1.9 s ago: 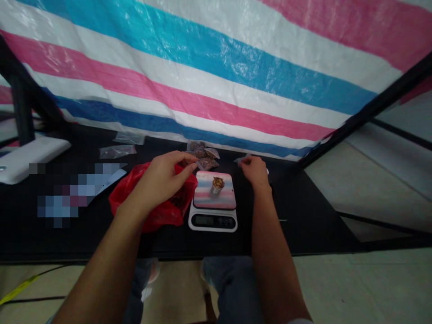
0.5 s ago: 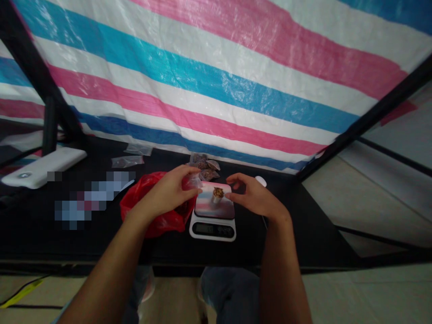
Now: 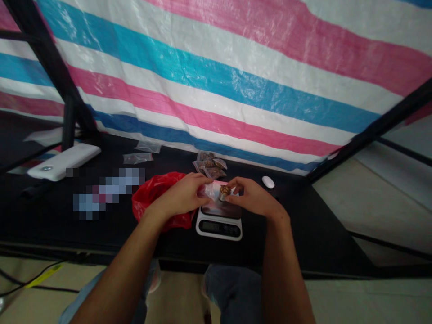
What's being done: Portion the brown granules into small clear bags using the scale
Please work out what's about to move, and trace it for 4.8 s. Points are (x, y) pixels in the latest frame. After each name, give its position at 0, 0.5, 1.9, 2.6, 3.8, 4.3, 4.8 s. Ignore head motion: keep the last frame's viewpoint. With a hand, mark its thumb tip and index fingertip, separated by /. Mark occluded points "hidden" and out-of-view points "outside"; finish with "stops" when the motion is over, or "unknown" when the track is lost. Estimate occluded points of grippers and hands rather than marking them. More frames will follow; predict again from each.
small clear measuring cup: (224, 193) (224, 193) (228, 184) (225, 191) (222, 192) stops
small clear zip bag: (212, 191) (212, 193) (219, 183) (206, 173) (205, 163) (205, 163) hidden
red plastic bag of brown granules: (165, 202) (165, 202) (165, 202) (165, 202) (172, 198) (173, 194) (175, 195)
left hand: (210, 200)/(217, 182) (217, 203)/(223, 185) (227, 190)/(230, 171) (212, 179)/(211, 156) (166, 177)/(166, 180) (170, 184)/(160, 169) (160, 202)/(168, 172)
right hand: (226, 198)/(225, 191) (225, 199)/(222, 191) (221, 183)/(216, 172) (224, 199)/(223, 188) (241, 179)/(238, 178) (176, 226)/(175, 224) (190, 202)/(184, 203)

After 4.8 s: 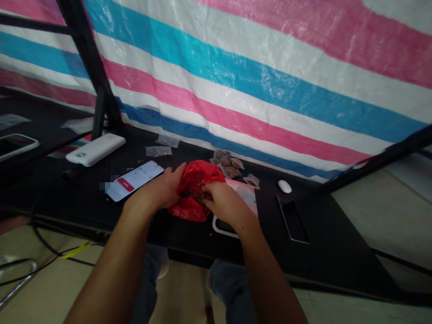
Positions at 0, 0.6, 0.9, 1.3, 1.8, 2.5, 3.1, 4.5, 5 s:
left hand: (180, 195)/(187, 166) (199, 186)/(209, 186) (195, 191)/(198, 192) (188, 203)/(193, 191) (187, 198)/(194, 193) (188, 191)/(196, 194) (203, 188)/(209, 192) (197, 187)/(203, 187) (250, 187)/(255, 184)
right hand: (208, 198)/(202, 199) (214, 214)/(209, 217) (211, 221)/(206, 232) (206, 197)/(200, 202) (203, 196)/(196, 196) (205, 192)/(199, 196) (245, 187)/(237, 185) (215, 208)/(209, 210) (254, 179)/(250, 177)

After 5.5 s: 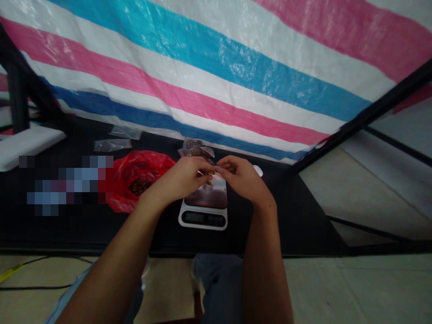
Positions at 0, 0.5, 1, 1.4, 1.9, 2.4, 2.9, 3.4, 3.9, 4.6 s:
red plastic bag of brown granules: (138, 181) (138, 181) (138, 181) (138, 181) (138, 181) (150, 179) (150, 169) (146, 175) (151, 179) (149, 178)
left hand: (212, 175)/(219, 174) (212, 179)/(220, 176) (216, 172)/(224, 173) (202, 166)/(210, 166) (140, 163)/(124, 174) (133, 183)/(126, 175) (126, 161)/(131, 163) (139, 169)/(125, 147) (132, 177)/(140, 164) (143, 179)/(156, 175)
right hand: (218, 170)/(214, 168) (220, 168)/(215, 166) (226, 193)/(220, 189) (226, 181)/(220, 178) (212, 176)/(207, 172) (209, 179)/(204, 179) (168, 188)/(162, 190) (170, 185)/(162, 190) (156, 188)/(153, 184) (156, 187)/(152, 186)

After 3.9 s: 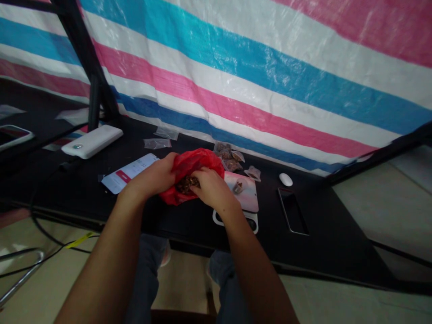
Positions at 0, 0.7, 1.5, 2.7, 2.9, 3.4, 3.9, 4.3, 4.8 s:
left hand: (175, 173)/(180, 162) (188, 176)/(196, 174) (190, 190)/(193, 185) (189, 181)/(195, 185) (188, 181)/(195, 184) (188, 182)/(195, 183) (192, 184)/(198, 185) (194, 183)/(200, 186) (191, 187)/(199, 188)
right hand: (193, 185)/(190, 181) (193, 184)/(189, 182) (198, 185)/(191, 186) (201, 184)/(195, 188) (203, 183)/(195, 185) (246, 179)/(240, 181) (243, 183)/(238, 183) (245, 181)/(239, 177) (202, 191)/(200, 190)

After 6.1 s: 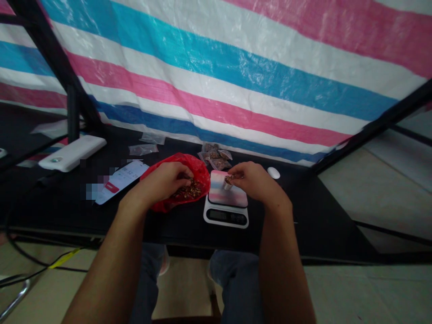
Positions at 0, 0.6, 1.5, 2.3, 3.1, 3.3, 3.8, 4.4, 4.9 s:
left hand: (188, 182)/(193, 183) (216, 174)/(221, 174) (232, 178)/(237, 182) (230, 176)/(240, 176) (233, 175)/(236, 173) (232, 174)/(236, 172) (228, 172)/(233, 171) (225, 173)/(231, 173) (224, 175)/(231, 173)
right hand: (230, 180)/(226, 180) (234, 177)/(227, 181) (238, 181)/(234, 178) (234, 181)/(231, 181) (235, 180)/(231, 182) (236, 179)/(231, 181) (241, 182)/(237, 184) (240, 182)/(237, 184) (237, 172)/(235, 177)

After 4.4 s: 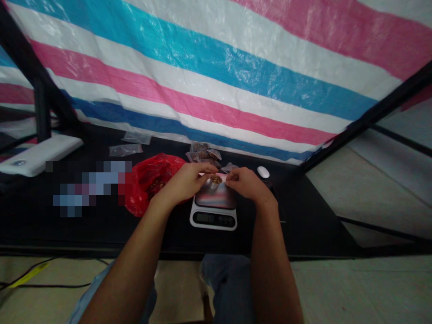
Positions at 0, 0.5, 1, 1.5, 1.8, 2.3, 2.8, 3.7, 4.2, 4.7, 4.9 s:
small clear zip bag: (229, 167) hidden hidden hidden hidden hidden hidden (236, 164) (203, 153) (197, 163) (196, 168)
left hand: (212, 174)/(219, 174) (211, 176)/(219, 174) (213, 174)/(219, 174) (217, 176)/(223, 173) (215, 174)/(223, 172) (214, 173)/(221, 170) (215, 175)/(220, 171) (208, 166)/(215, 164) (211, 167)/(208, 136) (208, 173)/(201, 152) (208, 177)/(205, 162)
right hand: (229, 182)/(226, 185) (225, 173)/(223, 178) (221, 173)/(217, 179) (224, 178)/(221, 180) (222, 177)/(219, 179) (222, 180)/(219, 180) (222, 178)/(218, 179) (244, 172)/(233, 167) (214, 166)/(195, 155) (208, 172)/(203, 176) (206, 171)/(205, 176)

